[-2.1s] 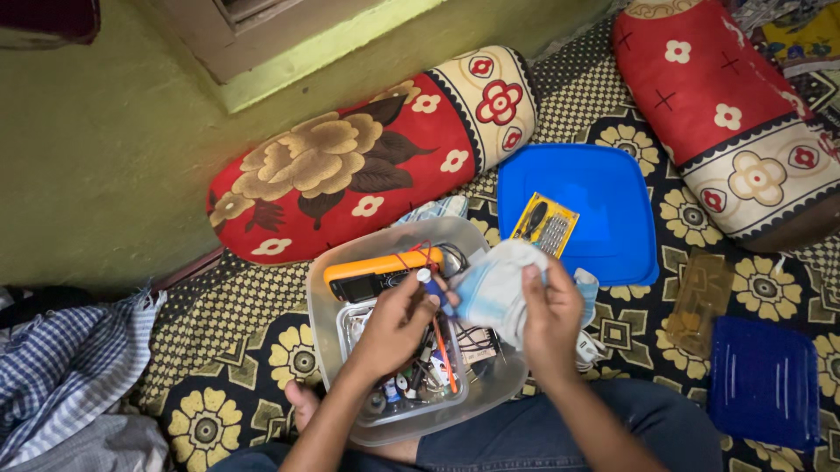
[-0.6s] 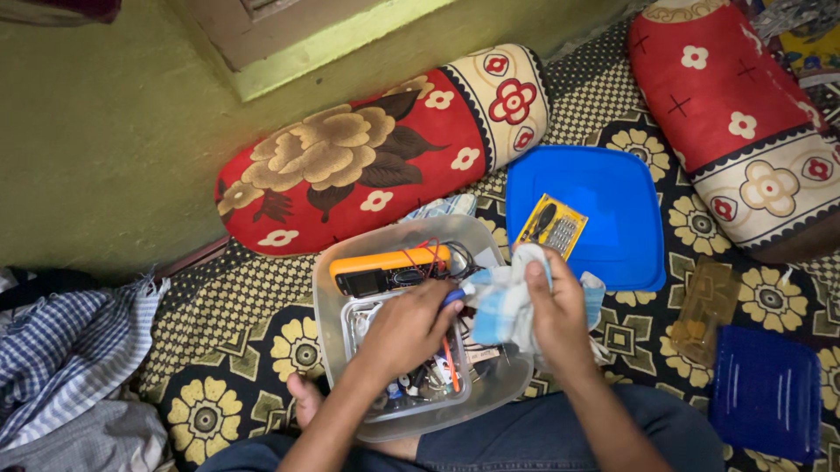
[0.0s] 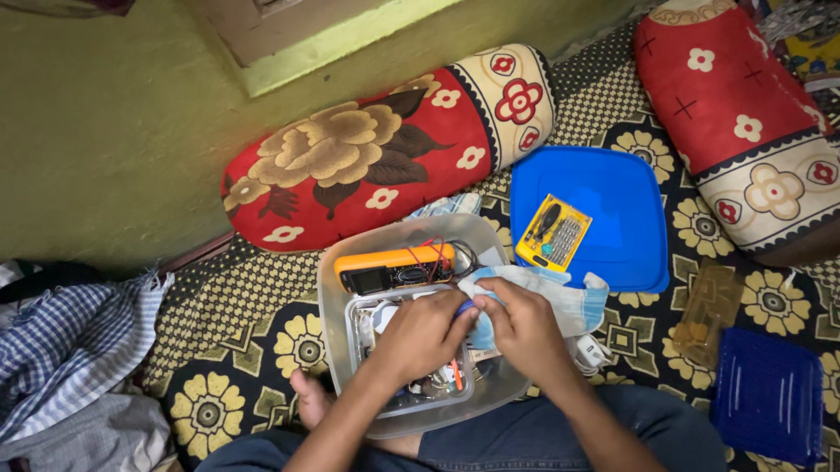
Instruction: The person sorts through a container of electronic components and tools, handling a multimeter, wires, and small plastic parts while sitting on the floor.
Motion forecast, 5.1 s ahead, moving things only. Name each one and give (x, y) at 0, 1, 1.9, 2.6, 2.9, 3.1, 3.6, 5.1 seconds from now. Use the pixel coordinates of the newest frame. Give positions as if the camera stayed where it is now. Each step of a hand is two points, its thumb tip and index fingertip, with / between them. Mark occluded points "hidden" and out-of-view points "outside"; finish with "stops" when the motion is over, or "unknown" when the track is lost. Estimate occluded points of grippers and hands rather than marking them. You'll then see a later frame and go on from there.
white cloth with blue stripes: (545, 299) (547, 301) (545, 303) (551, 312) (557, 314) (557, 321) (544, 311) (534, 303)
small blue screwdriver with white cap: (465, 308) hidden (486, 327) (460, 303) (471, 319) (479, 326) (460, 304) hidden
left hand: (474, 312)/(465, 308) (466, 309)/(445, 307) (490, 339)/(464, 327) (465, 316)/(445, 310) (475, 331)/(453, 319) (483, 340)/(457, 327) (464, 315)/(450, 298) (462, 327)/(453, 316)
right hand: (481, 297)/(478, 284) (481, 311)/(464, 281) (483, 293)/(484, 325) (475, 299)/(471, 286) (480, 293)/(481, 316) (487, 298)/(473, 315) (479, 300)/(472, 271) (474, 309)/(463, 291)

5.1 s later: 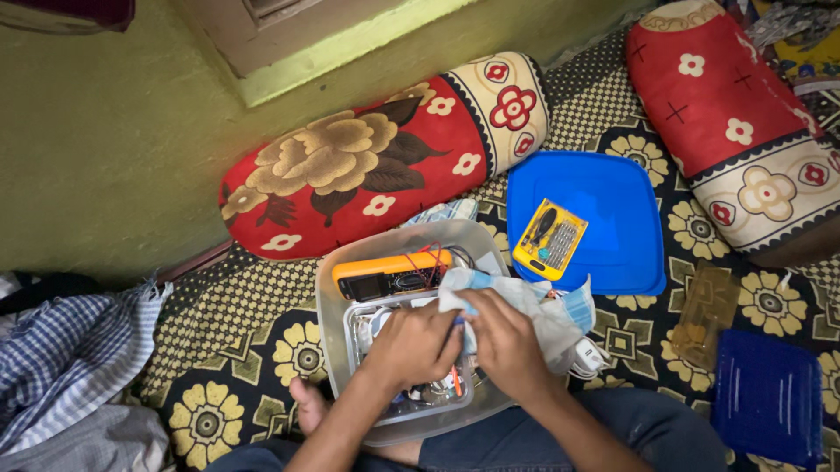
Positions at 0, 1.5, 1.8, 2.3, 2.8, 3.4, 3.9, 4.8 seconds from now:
white cloth with blue stripes: (532, 307) (524, 336) (507, 308) (532, 313) (523, 286) (528, 312) (536, 324) (521, 328)
small blue screwdriver with white cap: hidden (484, 376) (481, 334) (461, 314) (441, 295) (455, 290) (446, 310) (429, 305)
left hand: (460, 331)/(451, 320) (476, 367)/(452, 391) (470, 336)/(458, 365) (478, 335)/(478, 344) (438, 283)/(465, 294) (447, 291)/(439, 249) (437, 291)/(432, 289) (418, 269)/(418, 274)
right hand: (472, 313)/(461, 295) (549, 276)/(524, 299) (526, 292)/(503, 275) (486, 315)/(471, 300) (548, 276)/(535, 252) (465, 309)/(463, 274) (444, 328)/(444, 297) (434, 334)/(445, 295)

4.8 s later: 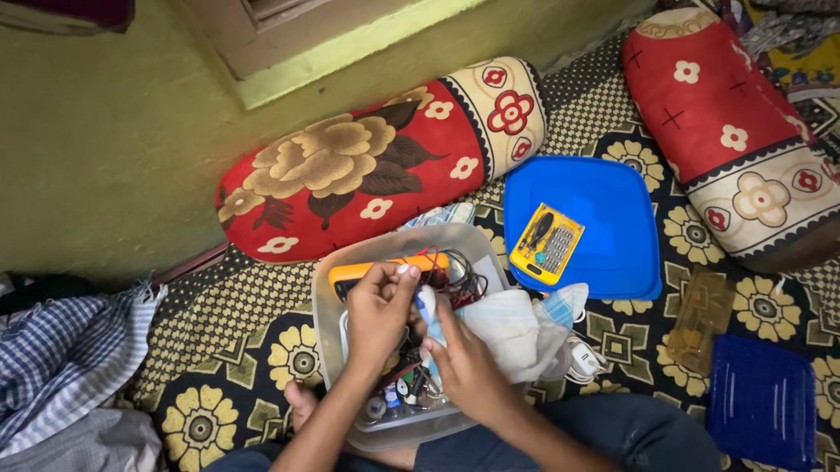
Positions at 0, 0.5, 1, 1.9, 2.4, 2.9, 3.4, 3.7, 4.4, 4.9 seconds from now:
white cloth with blue stripes: (512, 330) (556, 320) (631, 281) stops
small blue screwdriver with white cap: (423, 308) (353, 248) (423, 261) (494, 276) (487, 266) (474, 261) stops
bundle of red and black wire: (466, 305) (466, 305) (466, 305) (466, 305) (466, 305) (466, 305) (468, 300) (491, 268) (449, 276) (438, 281)
left hand: (412, 272)/(412, 277) (330, 240)/(339, 233) (398, 262)/(399, 251) (409, 273)/(408, 247) (411, 275)/(411, 252) (409, 274)/(411, 256) (414, 277)/(416, 261) (432, 290)/(436, 275) (450, 307)/(456, 283) (445, 305)/(442, 286)
right hand: (428, 337)/(438, 298) (615, 256)/(601, 259) (564, 265)/(566, 250) (529, 297)/(530, 290) (513, 317)/(519, 321) (480, 311)/(488, 297) (479, 317)/(487, 296) (493, 306)/(517, 290) (479, 289)/(478, 271) (467, 299)/(466, 292)

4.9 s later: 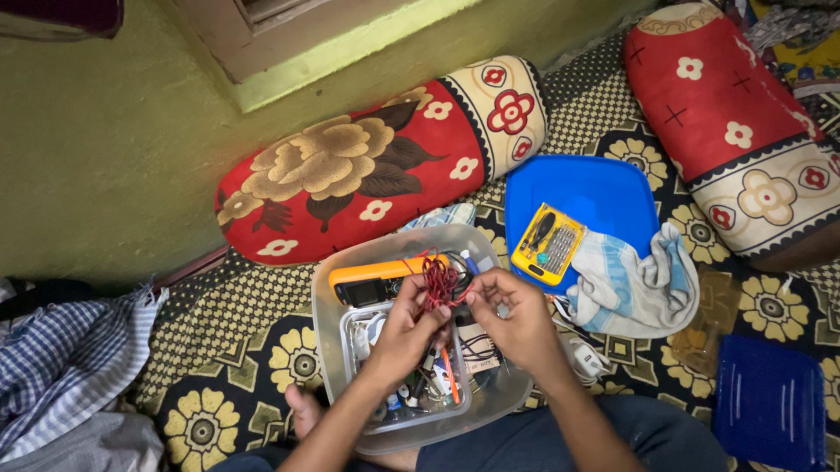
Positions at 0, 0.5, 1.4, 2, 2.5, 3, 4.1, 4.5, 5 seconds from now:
bundle of red and black wire: (440, 282) (423, 270) (446, 285) (437, 275) (449, 280) (436, 272) (436, 274) (444, 279) (435, 272)
left hand: (447, 307)/(445, 288) (424, 293)/(423, 277) (450, 311)/(443, 277) (443, 299)/(435, 279) (448, 308)/(448, 281) (440, 297)/(438, 280) (440, 293)/(424, 270) (441, 299)/(434, 273) (438, 293)/(425, 271)
right hand: (469, 301)/(469, 293) (463, 295)/(463, 273) (480, 302)/(470, 306) (457, 297)/(460, 289) (473, 303)/(470, 315) (450, 296)/(453, 278) (465, 298)/(459, 288) (463, 302)/(448, 310) (454, 295)/(452, 284)

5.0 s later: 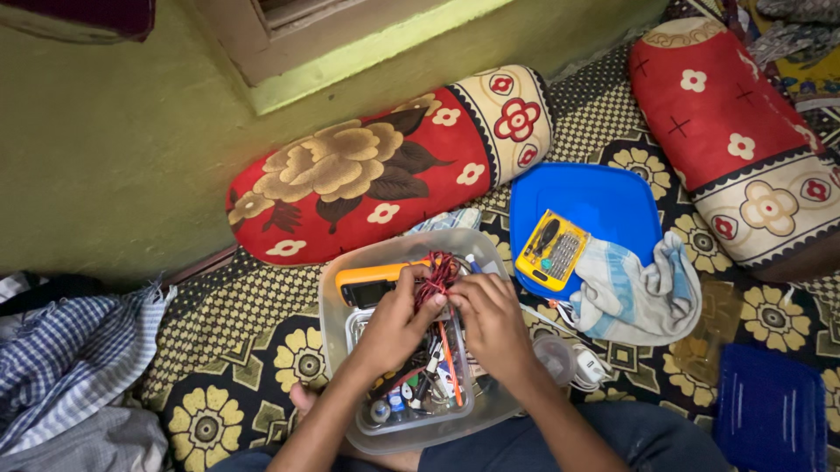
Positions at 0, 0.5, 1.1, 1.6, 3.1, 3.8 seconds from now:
left hand: (441, 297)/(428, 274) (441, 297)/(435, 278) (432, 288)/(419, 274) (434, 293)/(427, 281) (434, 287)/(430, 276) (411, 278)/(427, 274)
right hand: (457, 299)/(455, 288) (455, 295)/(446, 302) (442, 310)/(446, 283) (463, 301)/(456, 289) (469, 288)/(468, 283) (452, 301)/(450, 291)

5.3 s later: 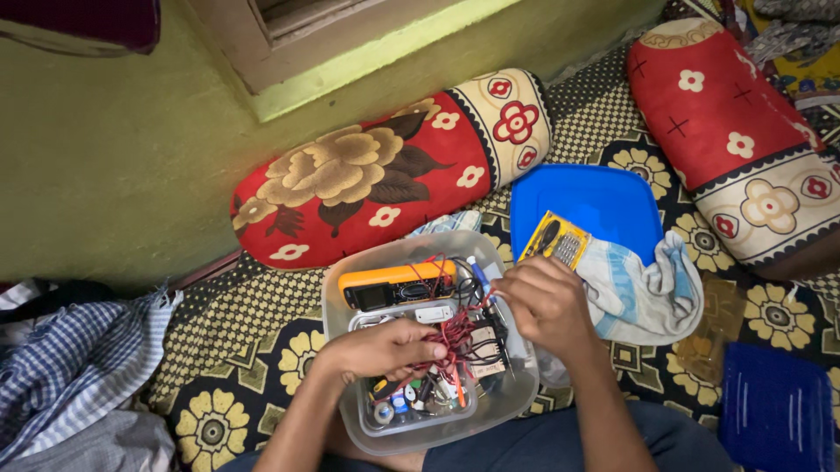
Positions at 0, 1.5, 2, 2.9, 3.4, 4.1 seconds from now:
bundle of red and black wire: (455, 336) (267, 353) stops
short piece of red wire: (487, 298) (462, 330) (445, 304) (451, 313) (439, 294) (440, 312)
left hand: (443, 351)/(438, 371) (349, 296)/(387, 296) (430, 308)/(441, 323) (442, 328)/(439, 322) (420, 293)/(413, 287) (435, 303)/(440, 300)
right hand: (503, 291)/(499, 285) (469, 347)/(475, 348) (465, 332)/(469, 283) (462, 315)/(460, 323) (453, 311)/(442, 315) (453, 325)/(454, 328)

